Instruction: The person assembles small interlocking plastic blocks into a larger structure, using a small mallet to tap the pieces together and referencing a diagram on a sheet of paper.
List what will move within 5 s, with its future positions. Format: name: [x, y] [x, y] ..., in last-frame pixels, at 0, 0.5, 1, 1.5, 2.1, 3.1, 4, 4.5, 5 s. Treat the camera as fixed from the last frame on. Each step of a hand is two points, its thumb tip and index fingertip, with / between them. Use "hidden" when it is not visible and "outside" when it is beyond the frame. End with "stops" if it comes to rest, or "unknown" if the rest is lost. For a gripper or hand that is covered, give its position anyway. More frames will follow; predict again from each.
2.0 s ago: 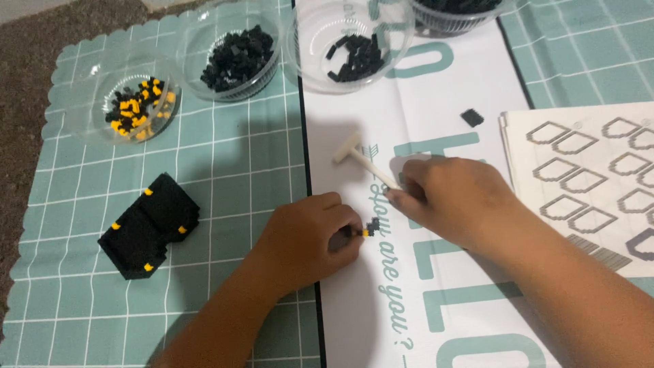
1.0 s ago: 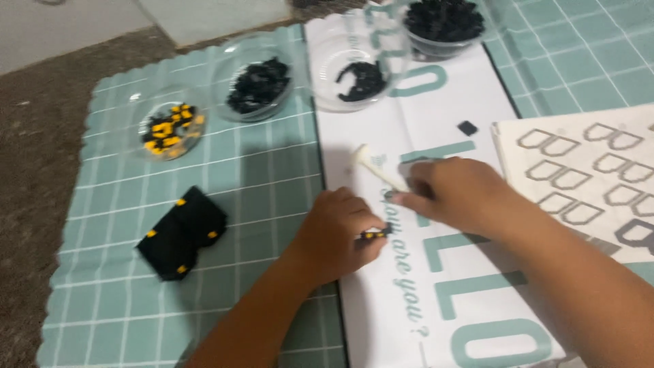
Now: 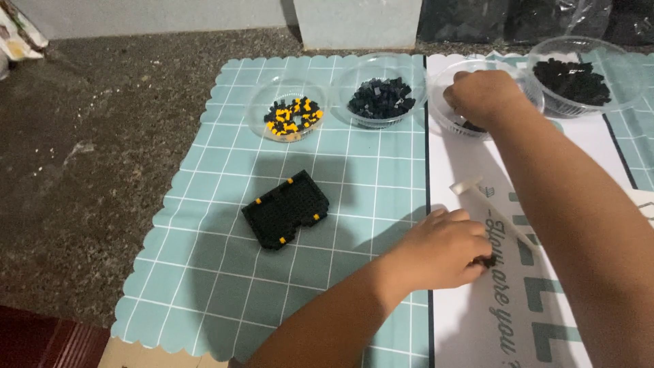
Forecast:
curved black and yellow block strip: [484, 262] [475, 264] [471, 254] [469, 253] [468, 254] [469, 254] [468, 254] [469, 254] [463, 232]
small black brick: hidden [501, 221] [497, 270] [489, 271] [487, 270] [488, 268] [485, 269] [492, 268] hidden
left hand: [479, 267]/[475, 259] [473, 275]/[478, 266] [473, 266]/[479, 264] [472, 264]/[473, 263] [474, 266]/[472, 266] [473, 264]/[473, 264] [473, 266]/[472, 264] [471, 266]/[468, 257] [454, 238]/[450, 235]
right hand: [469, 105]/[464, 98] [512, 232]/[506, 228] [509, 279]/[502, 277] [505, 281]/[496, 277] [506, 279]/[497, 273] [503, 280]/[497, 275] [503, 281]/[494, 272] [529, 255]/[525, 225] [547, 223]/[555, 218]

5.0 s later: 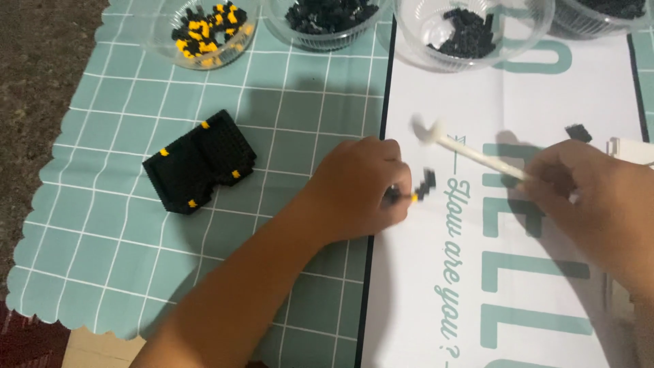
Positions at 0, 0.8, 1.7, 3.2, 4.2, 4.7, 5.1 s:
small white mallet: [468, 153] [517, 105] [493, 112] [497, 108] [484, 215] [479, 144] [486, 153]
curved black and yellow block strip: [415, 195] [403, 159] [401, 159] [408, 177] [419, 201] [420, 217] [427, 228]
left hand: [403, 202]/[399, 199] [392, 165]/[372, 182] [391, 166]/[372, 182] [392, 179]/[403, 175] [424, 227]/[419, 178] [429, 254]/[420, 197] [435, 261]/[430, 213]
right hand: [521, 186]/[533, 179] [539, 184]/[536, 189] [528, 185]/[525, 200] [539, 178]/[551, 216] [551, 218]/[588, 233] [495, 197]/[551, 224] [454, 253]/[493, 258]

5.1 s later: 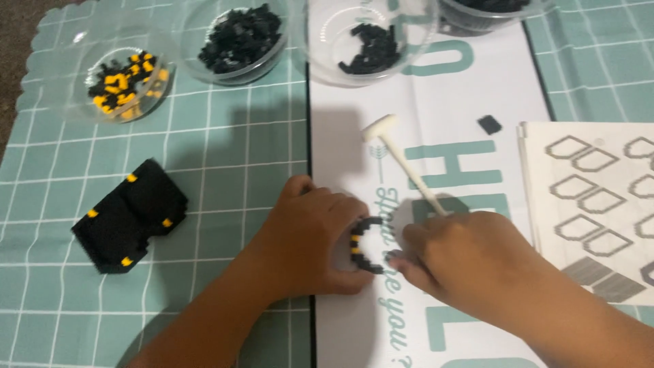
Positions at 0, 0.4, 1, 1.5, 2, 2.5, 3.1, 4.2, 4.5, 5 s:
left hand: [369, 277]/[358, 229] [369, 278]/[366, 215] [378, 280]/[363, 225] [379, 281]/[360, 221] [381, 279]/[369, 219] [381, 282]/[364, 220] [383, 284]/[359, 226] stops
right hand: [396, 261]/[434, 258] [395, 262]/[432, 263] [381, 265]/[405, 272] [377, 264]/[406, 271] [372, 268]/[403, 272] [372, 267]/[404, 272] [379, 267]/[402, 272] [381, 265]/[405, 273] [385, 266]/[403, 272] [379, 270]/[403, 272]

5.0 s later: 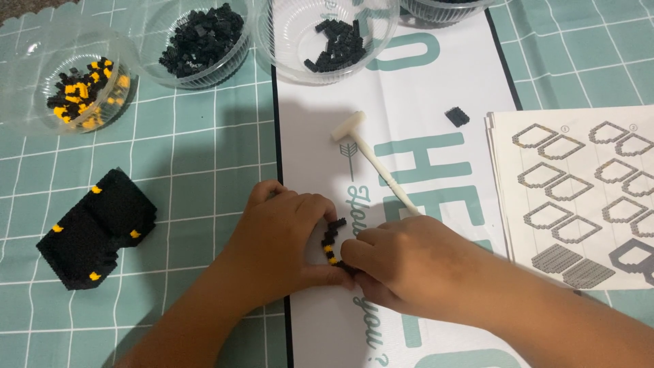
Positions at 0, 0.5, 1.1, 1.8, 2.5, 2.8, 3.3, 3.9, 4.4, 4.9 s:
curved black and yellow block strip: [329, 249] [329, 254] [329, 257] [313, 270] [304, 284] [304, 281] [296, 291] [310, 290] stops
left hand: [355, 287]/[327, 228] [354, 292]/[326, 232] [349, 293]/[328, 232] [332, 316]/[322, 236] [315, 336]/[310, 250] [317, 326]/[313, 249] [309, 356]/[306, 261] [310, 256]/[298, 258] [313, 254]/[308, 256] [314, 254]/[306, 255]
right hand: [351, 269]/[374, 271] [355, 275]/[375, 274] [349, 286]/[377, 273] [374, 230]/[382, 190] [333, 60]/[326, 54] [330, 61]/[326, 61] [347, 130]/[357, 126] [355, 255]/[344, 246] [352, 260]/[339, 255] [348, 261]/[342, 261]

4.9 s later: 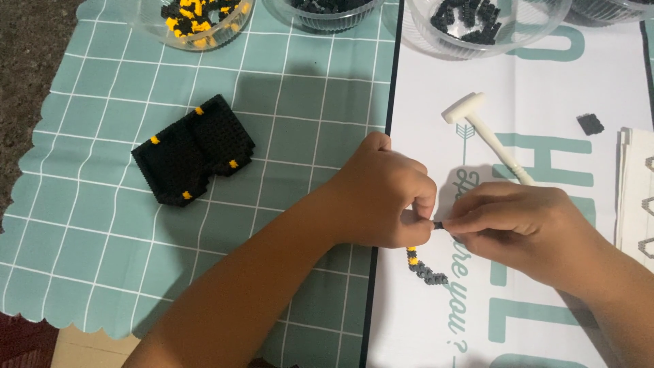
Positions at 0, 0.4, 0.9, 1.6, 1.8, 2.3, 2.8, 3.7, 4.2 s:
small white mallet: [485, 135] [485, 135] [485, 135] [485, 135] [485, 135] [485, 135] [489, 132] [529, 168] [479, 179]
curved black and yellow block strip: [413, 256] [413, 255] [413, 255] [404, 231] [409, 224] [424, 198] [429, 174] [427, 163] [426, 162]
small black brick: [439, 225] [438, 225] [439, 224] [449, 218] [450, 220] [425, 237] [435, 206] [433, 193] [433, 195]
left hand: [421, 221]/[414, 220] [421, 224]/[418, 220] [423, 224]/[417, 221] [432, 203]/[429, 206] [426, 256]/[390, 203] [435, 214]/[429, 193] [429, 225]/[431, 173] [430, 214]/[419, 166] [429, 213]/[425, 166]
right hand: [458, 236]/[452, 234] [455, 238]/[458, 241] [455, 236]/[459, 243] [492, 223]/[474, 214] [518, 203]/[503, 184] [547, 158]/[550, 148] [530, 159]/[537, 167] [560, 185]/[541, 171] [528, 184]/[520, 184]

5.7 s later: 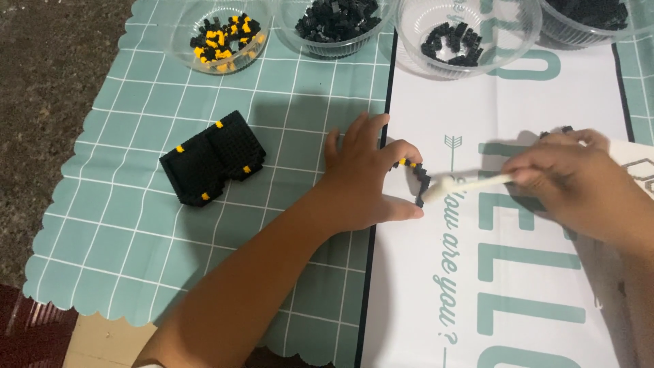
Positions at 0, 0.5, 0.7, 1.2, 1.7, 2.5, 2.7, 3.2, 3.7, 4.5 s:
small white mallet: [467, 185] [494, 175] [498, 169] [521, 143] [484, 138] [473, 154] stops
curved black and yellow block strip: [415, 168] [417, 170] [418, 170] [417, 170] [417, 189] [424, 197] [420, 200] [413, 201] [411, 200] [418, 206]
small black brick: [420, 200] [420, 199] [421, 200] [419, 200] [445, 205] [446, 203] [446, 203] [440, 204] [447, 192] [445, 174]
left hand: [417, 216]/[413, 170] [416, 236]/[412, 169] [417, 235]/[412, 170] [417, 232]/[415, 167] [391, 183]/[405, 175] [401, 211]/[430, 203] [400, 209]/[430, 204] [394, 214]/[422, 203] [402, 214]/[427, 198] [424, 230]/[418, 211]
right hand: [513, 182]/[505, 178] [536, 172]/[518, 165] [539, 162]/[520, 159] [564, 141]/[542, 156] [523, 165]/[537, 157] [470, 106]/[513, 152] [460, 32]/[465, 40] [450, 48]/[461, 28] [470, 104]/[476, 111] [459, 237]/[464, 234]

